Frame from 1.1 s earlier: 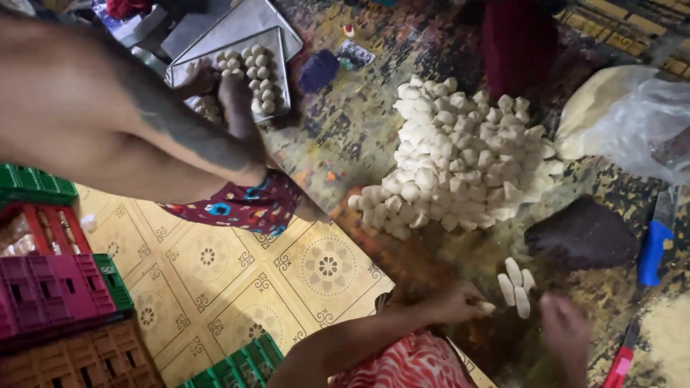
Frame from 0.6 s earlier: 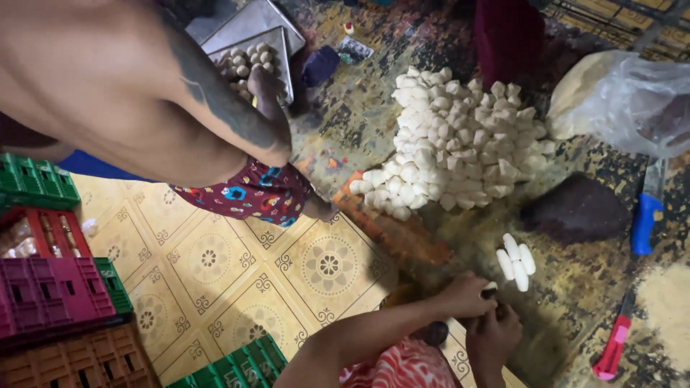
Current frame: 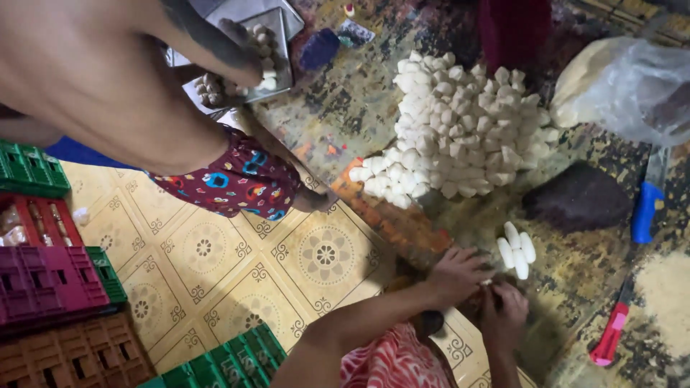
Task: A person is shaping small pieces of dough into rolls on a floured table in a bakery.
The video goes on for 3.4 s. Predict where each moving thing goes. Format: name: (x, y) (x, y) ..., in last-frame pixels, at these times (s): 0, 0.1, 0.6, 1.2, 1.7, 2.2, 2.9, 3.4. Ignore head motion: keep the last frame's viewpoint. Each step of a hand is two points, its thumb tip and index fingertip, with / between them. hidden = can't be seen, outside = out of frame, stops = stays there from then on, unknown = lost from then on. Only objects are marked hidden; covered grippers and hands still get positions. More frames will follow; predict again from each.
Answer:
small dough piece: (485, 282) (484, 284) (485, 280) (483, 282) (479, 291) (475, 282) (539, 232) hidden
left hand: (481, 283)/(495, 272) (477, 289)/(492, 274) (483, 275)/(487, 265) (480, 281)/(487, 272) (486, 289)/(490, 280) (467, 291)/(479, 270) (432, 216)/(435, 197) (447, 254)/(445, 260)
right hand: (486, 290)/(492, 289) (484, 285)/(492, 285) (486, 286)/(495, 280) (484, 293)/(489, 285) (478, 299)/(484, 290) (483, 292)/(484, 287) (532, 238)/(537, 231) (527, 200)/(529, 213)

